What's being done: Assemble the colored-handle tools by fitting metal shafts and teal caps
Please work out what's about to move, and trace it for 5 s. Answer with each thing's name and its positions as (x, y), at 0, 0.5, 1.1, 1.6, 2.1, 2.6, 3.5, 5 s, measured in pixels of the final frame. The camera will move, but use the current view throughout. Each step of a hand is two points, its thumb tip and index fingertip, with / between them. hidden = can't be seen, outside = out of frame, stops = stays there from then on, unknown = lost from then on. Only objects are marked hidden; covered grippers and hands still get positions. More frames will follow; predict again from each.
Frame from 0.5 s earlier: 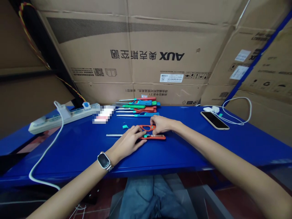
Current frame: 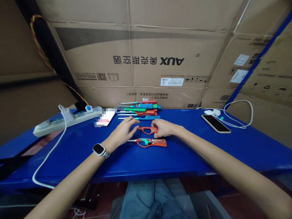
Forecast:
orange utility lighter with metal shaft: (150, 143) (150, 143) (145, 143) (145, 142) (146, 142) (148, 142) (147, 142) (113, 130)
orange handle cover shell: (151, 130) (149, 132) (147, 141) (147, 141) (147, 141) (149, 141) (149, 141) (111, 134)
left hand: (139, 126)/(141, 124) (135, 129)/(139, 125) (129, 142)/(136, 138) (133, 141)/(136, 141) (136, 141)/(137, 141) (137, 141)/(137, 141) (139, 141)/(137, 142) (124, 111)/(125, 117)
right hand: (156, 136)/(153, 130) (149, 138)/(145, 126) (146, 148)/(145, 140) (146, 147)/(144, 140) (147, 146)/(143, 141) (150, 145)/(148, 140) (149, 147)/(151, 140) (126, 131)/(127, 127)

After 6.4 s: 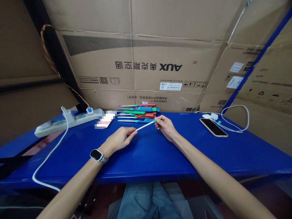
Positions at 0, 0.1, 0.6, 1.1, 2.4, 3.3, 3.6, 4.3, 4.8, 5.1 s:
orange utility lighter with metal shaft: (125, 135) (125, 135) (135, 136) (135, 134) (149, 120) (140, 138) (140, 138) (139, 139) (134, 138) (134, 138)
orange handle cover shell: hidden hidden (135, 136) (135, 134) (150, 122) (142, 138) (142, 138) (141, 139) (137, 138) (137, 138)
small teal cap: (155, 121) (155, 121) (144, 131) hidden (144, 108) hidden hidden (125, 140) stops
small purple-handled screwdriver: (162, 128) (162, 128) (162, 128) (162, 128) hidden (164, 126) (163, 126) (139, 119) (130, 121) (137, 119)
left hand: (138, 132)/(135, 138) (138, 132)/(135, 137) (141, 133)/(139, 139) (140, 135)/(142, 121) (127, 125)/(130, 136) (153, 125)/(150, 129) (156, 124)/(156, 126) (133, 140)/(133, 137) (118, 124)/(118, 130) (123, 125)/(122, 130)
right hand: (155, 119)/(157, 121) (155, 119)/(157, 122) (145, 130)/(147, 128) (138, 131)/(142, 131) (148, 122)/(147, 121) (162, 124)/(162, 124) (162, 127)/(164, 127) (137, 113)/(141, 113) (128, 121)/(130, 121) (137, 117)/(139, 118)

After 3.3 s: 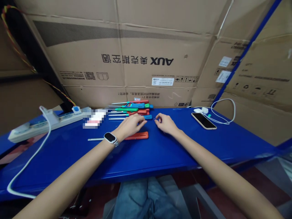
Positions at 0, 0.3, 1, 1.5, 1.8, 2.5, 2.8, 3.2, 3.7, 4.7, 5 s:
orange utility lighter with metal shaft: (132, 136) (132, 136) (131, 137) (125, 137) (125, 137) (125, 137) (125, 137) (125, 137) (130, 135) (129, 134) (125, 135)
orange handle cover shell: (135, 136) (135, 136) (134, 136) (127, 136) (127, 136) (127, 136) (127, 136) (127, 136) (132, 134) (131, 133) (128, 134)
small teal cap: hidden hidden (117, 139) (116, 140) (116, 140) hidden hidden hidden (109, 138) (109, 138) hidden
small purple-handled screwdriver: (157, 122) (156, 122) (131, 116) (122, 118) (129, 116) (145, 117) (143, 117) (143, 118) (147, 118) (142, 119) (140, 116)
left hand: (146, 122)/(143, 126) (149, 121)/(149, 123) (125, 139)/(125, 136) (108, 123)/(110, 129) (114, 124)/(114, 129) (134, 127)/(132, 126) (135, 125)/(134, 127) (135, 128)/(135, 130) (141, 136)/(139, 132) (141, 136)/(139, 133) (140, 110)/(138, 111)
right hand: (155, 120)/(155, 120) (155, 123)/(157, 123) (128, 110)/(133, 110) (119, 119)/(122, 119) (129, 114)/(131, 115) (145, 109)/(146, 113) (144, 111)/(145, 114) (141, 114)/(143, 118) (144, 112)/(145, 118) (136, 116)/(140, 120) (133, 116)/(136, 119)

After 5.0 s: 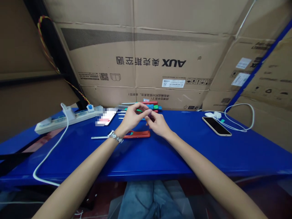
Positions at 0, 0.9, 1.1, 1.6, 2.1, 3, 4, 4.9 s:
left hand: (150, 111)/(148, 111) (153, 112)/(152, 113) (152, 112)/(153, 112) (151, 111)/(154, 112) (153, 112)/(155, 113) (148, 138)/(149, 132) stops
right hand: (143, 117)/(145, 120) (146, 117)/(151, 116) (148, 115)/(149, 116) (148, 116)/(149, 115) (146, 118)/(146, 113) (147, 110)/(156, 110) (147, 111)/(157, 113) (149, 112)/(149, 114)

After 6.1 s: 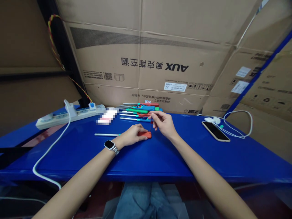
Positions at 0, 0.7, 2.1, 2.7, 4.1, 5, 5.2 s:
orange utility lighter with metal shaft: (141, 134) (137, 135) (144, 117) (141, 118) (141, 118) (149, 129) (149, 129)
orange handle cover shell: (143, 134) (140, 135) (146, 117) (143, 118) (143, 118) (151, 130) (151, 130)
small purple-handled screwdriver: (151, 120) (160, 134) (161, 133) (161, 133) (161, 133) hidden hidden
green utility lighter: (140, 111) (140, 111) (140, 111) (141, 110) (153, 108) (154, 114) (154, 114)
blue utility lighter: (148, 108) (148, 108) (148, 108) (144, 105) (151, 104) (157, 112) (157, 112)
left hand: (149, 138)/(149, 133) (132, 140)/(132, 133) (139, 117)/(142, 117) (137, 108)/(134, 102) (146, 110)/(143, 108) (144, 128)/(145, 128) (146, 130)/(148, 127)
right hand: (151, 114)/(149, 115) (152, 128)/(152, 128) (149, 119)/(147, 116) (143, 111)/(143, 104) (149, 116)/(148, 109) (157, 120)/(155, 122) (159, 125)/(156, 125)

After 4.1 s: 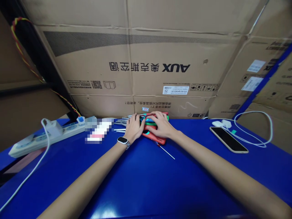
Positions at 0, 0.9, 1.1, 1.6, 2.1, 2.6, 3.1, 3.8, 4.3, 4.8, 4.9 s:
orange utility lighter with metal shaft: (150, 136) (149, 144) (149, 143) (148, 143) (145, 151) (143, 153) (144, 154) (142, 155) stops
orange handle cover shell: (152, 137) (151, 144) (151, 144) (150, 143) (148, 150) (146, 153) (147, 153) (145, 154) stops
small purple-handled screwdriver: (165, 150) hidden hidden hidden hidden hidden (156, 145) (157, 139) (155, 140) stops
green utility lighter: (150, 123) (147, 151) stops
orange utility lighter with green trigger: (150, 128) (145, 134) stops
blue utility lighter: (147, 119) (153, 145) stops
left hand: (144, 119)/(141, 116) (142, 145)/(144, 144) (145, 147)/(146, 142) (141, 146)/(143, 143) (147, 157)/(142, 152) (149, 160)/(144, 155) (154, 161)/(150, 154) (150, 160)/(145, 157) stops
right hand: (147, 127)/(146, 119) (157, 133)/(155, 134) (160, 138)/(157, 139) (153, 150)/(153, 145) (152, 155)/(148, 148) (151, 151)/(148, 145) (155, 144)/(158, 146) (154, 137)/(156, 135) (152, 141)/(150, 131) (153, 138)/(154, 128) (154, 135)/(154, 129)

